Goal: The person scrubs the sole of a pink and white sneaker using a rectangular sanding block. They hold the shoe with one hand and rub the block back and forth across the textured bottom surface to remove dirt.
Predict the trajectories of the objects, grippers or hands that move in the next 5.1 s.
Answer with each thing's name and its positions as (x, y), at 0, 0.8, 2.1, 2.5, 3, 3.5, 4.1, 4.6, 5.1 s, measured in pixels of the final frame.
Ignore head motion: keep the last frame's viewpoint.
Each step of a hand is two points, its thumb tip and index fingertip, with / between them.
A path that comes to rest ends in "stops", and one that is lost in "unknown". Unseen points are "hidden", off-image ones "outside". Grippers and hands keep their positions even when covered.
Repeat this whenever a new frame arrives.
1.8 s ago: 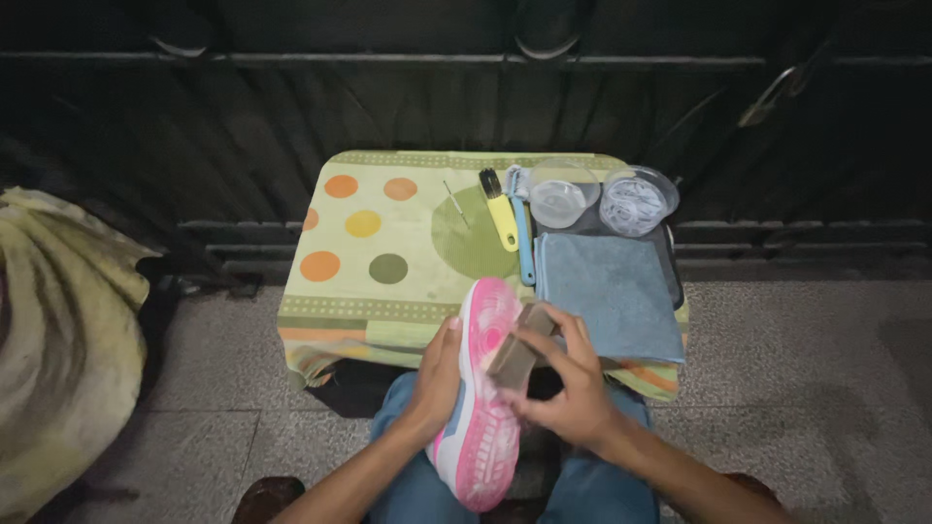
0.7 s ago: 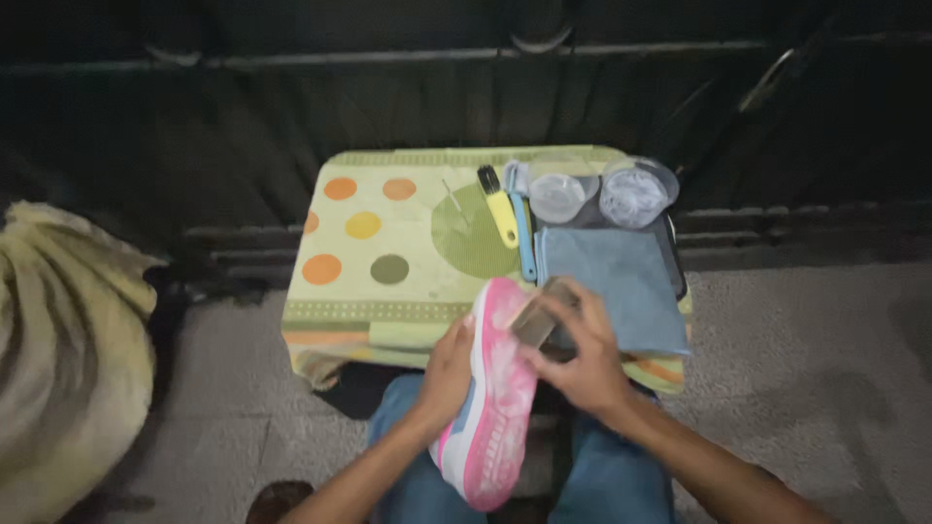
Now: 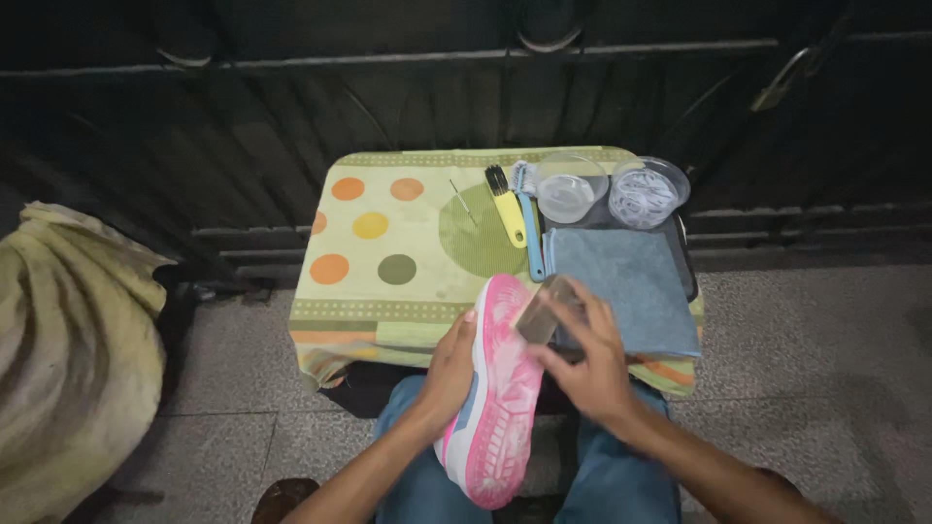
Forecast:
pink and white sneaker: (494, 392) (499, 394) (494, 400) (498, 400) (490, 404) stops
brown rectangular scrubbing block: (543, 311) (545, 308) (531, 336) (546, 314) (531, 341) (565, 298) (530, 338) (529, 352) (560, 302)
left hand: (469, 314)/(494, 308) (476, 318)/(494, 310) (484, 323)/(502, 341) (486, 320)/(510, 325) (488, 321)/(516, 322) (496, 324)/(523, 324) (491, 323)/(515, 324) (503, 322)/(519, 329) (500, 330)/(512, 341)
right hand: (530, 349)/(543, 295) (527, 347)/(536, 298) (516, 388)/(524, 330) (528, 355)/(542, 301) (515, 392)/(518, 341) (543, 333)/(557, 281) (512, 391)/(520, 331) (513, 407)/(516, 346) (543, 340)/(556, 291)

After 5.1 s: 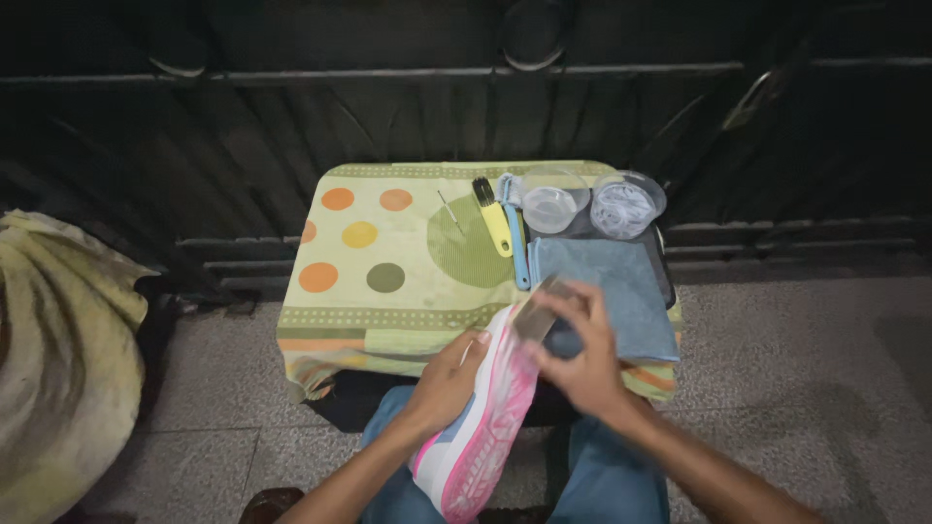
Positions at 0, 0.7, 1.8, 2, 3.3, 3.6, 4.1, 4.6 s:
pink and white sneaker: (479, 413) (479, 414) (480, 411) (472, 407) (480, 402) (484, 402) (484, 390) (466, 394)
brown rectangular scrubbing block: (542, 309) (533, 321) (550, 300) (515, 346) (539, 322) (549, 309) (552, 309) (535, 321)
left hand: (484, 338)/(496, 349) (486, 340)/(492, 348) (490, 340)/(493, 343) (477, 333)/(483, 340) (480, 334)/(487, 335) (482, 338)/(481, 345) (472, 327)/(485, 320) (453, 309)/(480, 315)
right hand: (526, 346)/(537, 298) (517, 363)/(528, 309) (532, 333)/(549, 283) (501, 389)/(514, 333) (527, 340)/(541, 298) (549, 312)/(553, 294) (557, 313)/(566, 292) (525, 361)/(539, 309)

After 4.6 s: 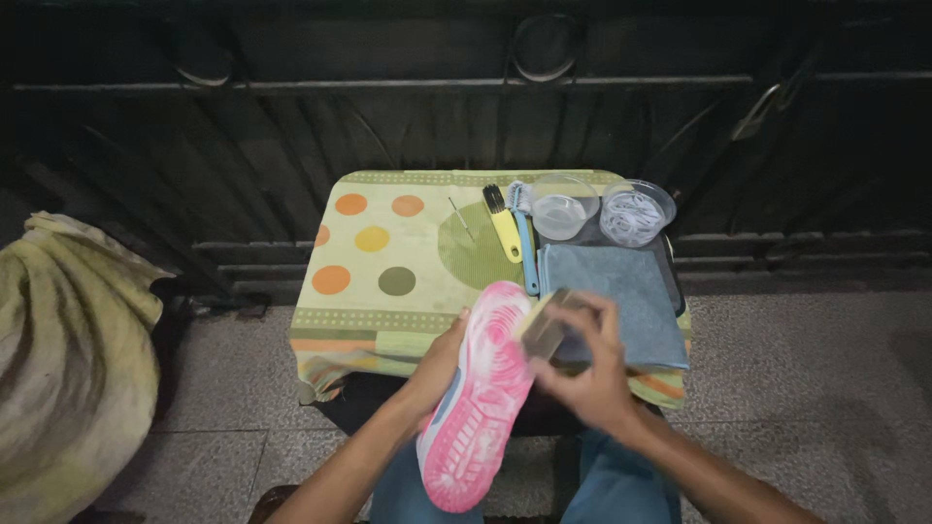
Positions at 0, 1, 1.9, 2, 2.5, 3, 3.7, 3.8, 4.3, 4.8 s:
pink and white sneaker: (476, 396) (466, 391) (470, 381) (462, 374) (474, 379) (468, 387) (473, 384) (473, 385) (475, 374) (473, 367)
brown rectangular scrubbing block: (545, 325) (531, 359) (540, 340) (500, 414) (532, 337) (490, 407) (517, 354) (521, 352) (529, 342) (516, 362)
left hand: (465, 311)/(490, 319) (468, 309)/(509, 327) (458, 301)/(498, 319) (443, 297)/(488, 321) (470, 300)/(492, 309) (454, 311)/(472, 333) (458, 310)/(474, 333) (456, 310)/(471, 335) (449, 311)/(462, 312) (444, 319)/(450, 307)
right hand: (535, 364)/(549, 312) (515, 413)/(529, 349) (526, 383)/(538, 327) (493, 470)/(494, 410) (510, 379)/(522, 323) (480, 459)/(479, 403) (502, 402)/(515, 352) (505, 397)/(517, 347) (508, 381)/(523, 329) (497, 400)/(511, 343)

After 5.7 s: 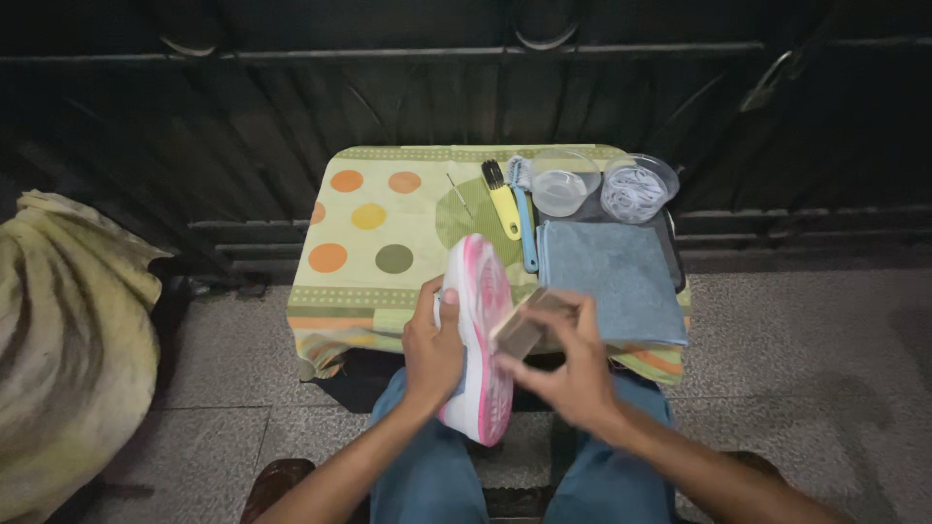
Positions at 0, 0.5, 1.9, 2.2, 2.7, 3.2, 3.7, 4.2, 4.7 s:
pink and white sneaker: (476, 341) (480, 346) (479, 347) (484, 350) (484, 346) (481, 343) (484, 345) (483, 346) (487, 358)
brown rectangular scrubbing block: (526, 323) (533, 309) (528, 329) (536, 325) (549, 314) (543, 315) (546, 311) (526, 329) (541, 311)
left hand: (447, 295)/(455, 282) (440, 297)/(449, 284) (456, 311)/(459, 296) (459, 315)/(461, 300) (464, 352)/(455, 307) (461, 339)/(454, 303) (461, 335)/(458, 302) (460, 328)/(460, 299) (465, 311)/(475, 296)
right hand: (499, 366)/(522, 311) (509, 338)/(525, 286) (509, 356)/(526, 307) (515, 350)/(535, 302) (531, 328)/(549, 286) (520, 337)/(543, 293) (526, 329)/(547, 288) (507, 359)/(533, 306) (518, 345)/(544, 293)

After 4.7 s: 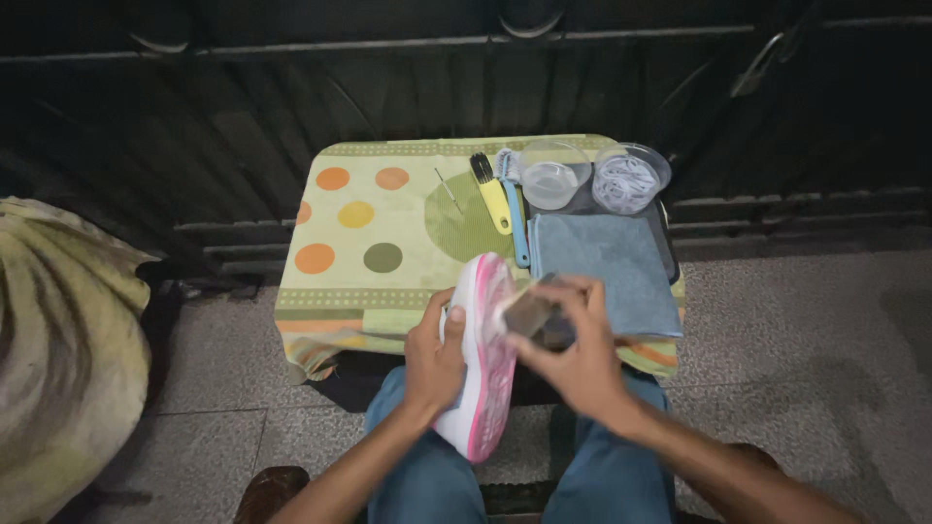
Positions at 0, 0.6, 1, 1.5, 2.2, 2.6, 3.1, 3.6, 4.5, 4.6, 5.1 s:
pink and white sneaker: (478, 358) (474, 374) (471, 375) (472, 377) (480, 370) (472, 356) (470, 347) stops
brown rectangular scrubbing block: (532, 309) (541, 293) (530, 308) (532, 300) (547, 287) (539, 297) (542, 301) (539, 306) (530, 311) stops
left hand: (454, 311)/(464, 295) (470, 294)/(485, 301) (466, 294)/(486, 301) (476, 299)/(489, 306) (477, 306)/(484, 304) (478, 314)/(473, 293) (486, 320)/(476, 289) (482, 320)/(476, 290) (472, 318)/(463, 289) (476, 322)/(467, 290) (472, 313)/(467, 287)
right hand: (509, 344)/(535, 290) (513, 341)/(534, 288) (508, 351)/(521, 287) (511, 341)/(527, 284) (538, 301)/(554, 262) (534, 306)/(547, 282) (549, 299)/(549, 290) (545, 296)/(544, 295) (530, 313)/(546, 300) (529, 314)/(547, 299) (521, 321)/(538, 298)

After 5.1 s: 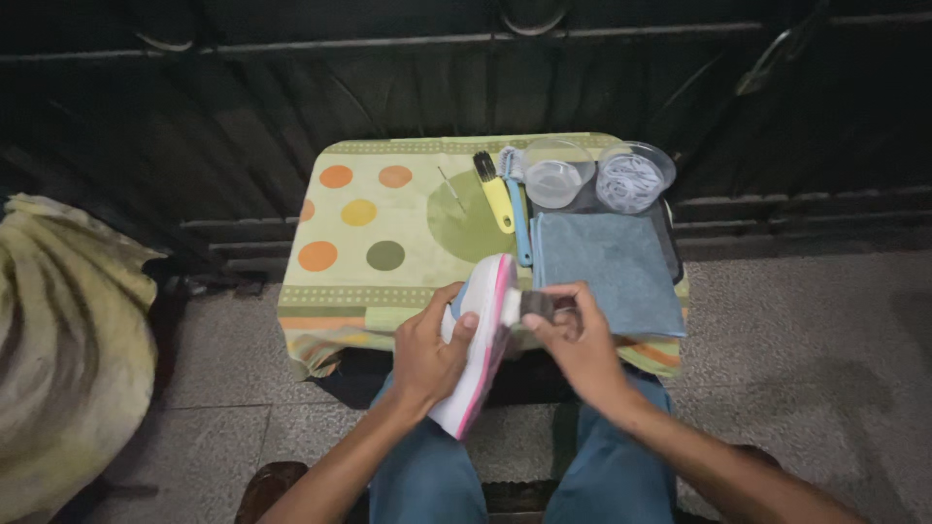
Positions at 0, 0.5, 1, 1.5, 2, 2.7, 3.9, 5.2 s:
pink and white sneaker: (472, 346) (478, 369) (475, 367) (474, 370) (484, 380) (482, 381) (480, 383) (474, 385)
brown rectangular scrubbing block: (529, 310) (546, 289) (553, 280) (543, 294) (554, 280) (542, 296) (542, 296) (521, 332)
left hand: (473, 313)/(469, 286) (467, 295)/(486, 305) (463, 290)/(485, 301) (463, 296)/(485, 299) (477, 302)/(497, 307) (471, 304)/(490, 311) (485, 304)/(493, 310) (482, 304)/(487, 309)
right hand: (523, 322)/(541, 298) (521, 325)/(551, 273) (530, 313)/(557, 260) (520, 330)/(545, 274) (529, 314)/(553, 258) (520, 335)/(540, 274) (523, 331)/(544, 278) (499, 384)/(513, 314)

